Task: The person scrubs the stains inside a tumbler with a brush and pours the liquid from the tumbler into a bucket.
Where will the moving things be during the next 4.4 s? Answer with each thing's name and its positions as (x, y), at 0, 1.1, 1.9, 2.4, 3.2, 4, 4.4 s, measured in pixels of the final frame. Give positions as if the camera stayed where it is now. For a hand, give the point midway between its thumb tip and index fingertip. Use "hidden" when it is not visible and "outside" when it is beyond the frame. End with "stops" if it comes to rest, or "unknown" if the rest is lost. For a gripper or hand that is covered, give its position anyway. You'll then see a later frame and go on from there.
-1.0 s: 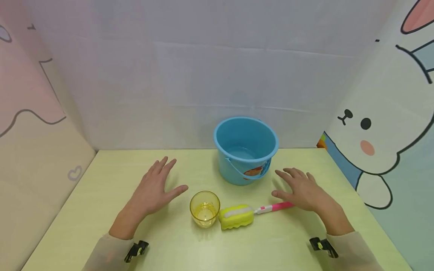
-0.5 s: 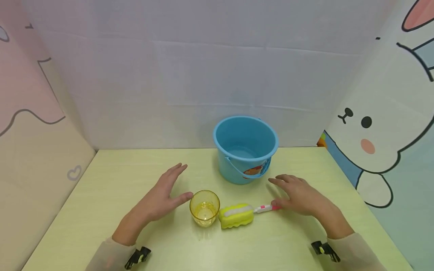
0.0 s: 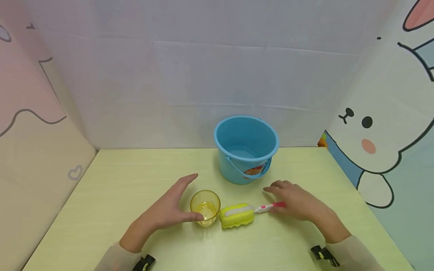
yellow transparent tumbler: (205, 208) (205, 208) (205, 208) (206, 208) (210, 207) (216, 206) (219, 205)
yellow sponge brush with pink handle: (259, 209) (259, 210) (262, 208) (269, 201) (268, 187) (257, 181) (249, 180)
left hand: (199, 195) (204, 210) (204, 210) (205, 209) (210, 208) (217, 207) (220, 205)
right hand: (266, 201) (267, 210) (272, 210) (279, 202) (279, 189) (269, 179) (263, 176)

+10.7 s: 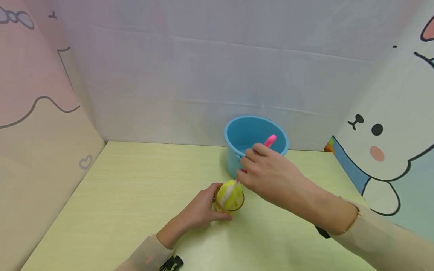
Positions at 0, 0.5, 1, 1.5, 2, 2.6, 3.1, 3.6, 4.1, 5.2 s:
yellow sponge brush with pink handle: (237, 181) (245, 175) (252, 177) (249, 177) (253, 172) (258, 176) (251, 177) (253, 170) (260, 173) (257, 180)
right hand: (249, 176) (257, 174) (264, 175) (262, 175) (265, 171) (270, 173) (262, 174) (263, 169) (272, 172) (266, 177)

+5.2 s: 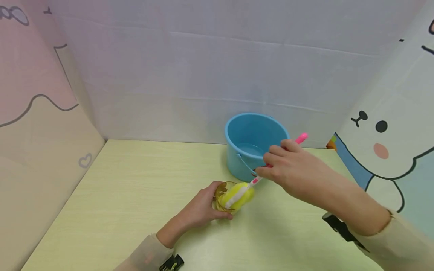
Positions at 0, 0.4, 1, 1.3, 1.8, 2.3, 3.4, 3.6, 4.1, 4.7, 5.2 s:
yellow sponge brush with pink handle: (257, 179) (252, 179) (248, 175) (249, 172) (257, 169) (267, 171) (274, 176) (276, 176) (280, 178) (287, 178) (288, 176)
right hand: (267, 176) (262, 175) (259, 174) (260, 172) (267, 168) (277, 171) (287, 177) (289, 177) (293, 178) (297, 179) (298, 179)

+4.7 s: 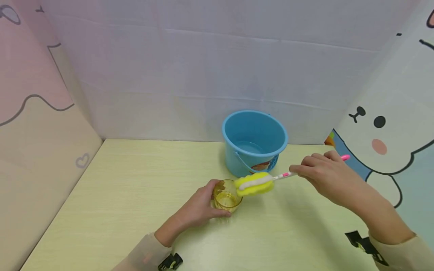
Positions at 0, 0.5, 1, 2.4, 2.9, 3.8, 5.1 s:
yellow sponge brush with pink handle: (285, 175) (286, 173) (289, 176) (287, 186) (283, 190) (281, 195) (282, 195)
right hand: (295, 177) (296, 176) (298, 178) (295, 188) (290, 193) (287, 196) (289, 188)

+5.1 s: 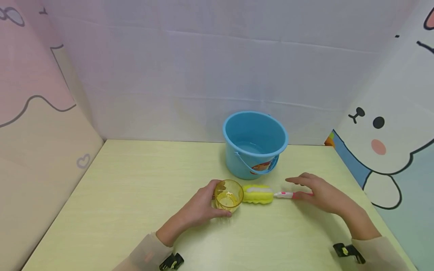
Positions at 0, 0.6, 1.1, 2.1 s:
right hand: (289, 189) (292, 162) (294, 135) (281, 125)

